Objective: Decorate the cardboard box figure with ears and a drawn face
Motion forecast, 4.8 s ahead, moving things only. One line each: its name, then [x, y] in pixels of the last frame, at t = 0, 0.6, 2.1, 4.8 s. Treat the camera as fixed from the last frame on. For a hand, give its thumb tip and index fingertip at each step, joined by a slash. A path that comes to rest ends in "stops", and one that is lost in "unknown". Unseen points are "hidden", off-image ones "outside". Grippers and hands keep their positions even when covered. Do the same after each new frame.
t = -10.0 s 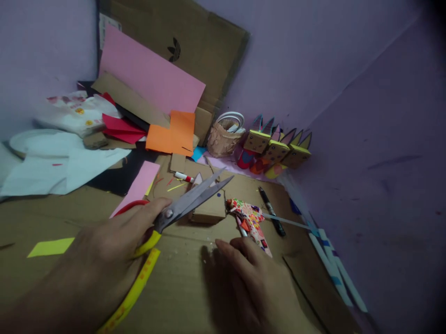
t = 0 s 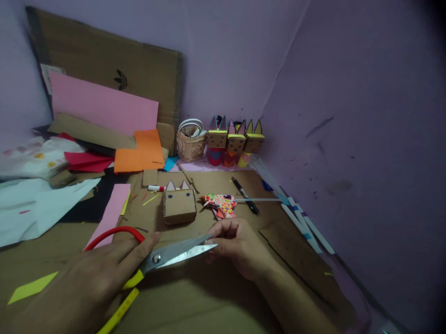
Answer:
left hand: [118, 266]/[157, 233] [115, 270]/[157, 238] [116, 270]/[155, 244] unknown
right hand: [200, 248]/[205, 243] [204, 258]/[208, 245] [209, 243]/[214, 240] [205, 242]/[210, 235]

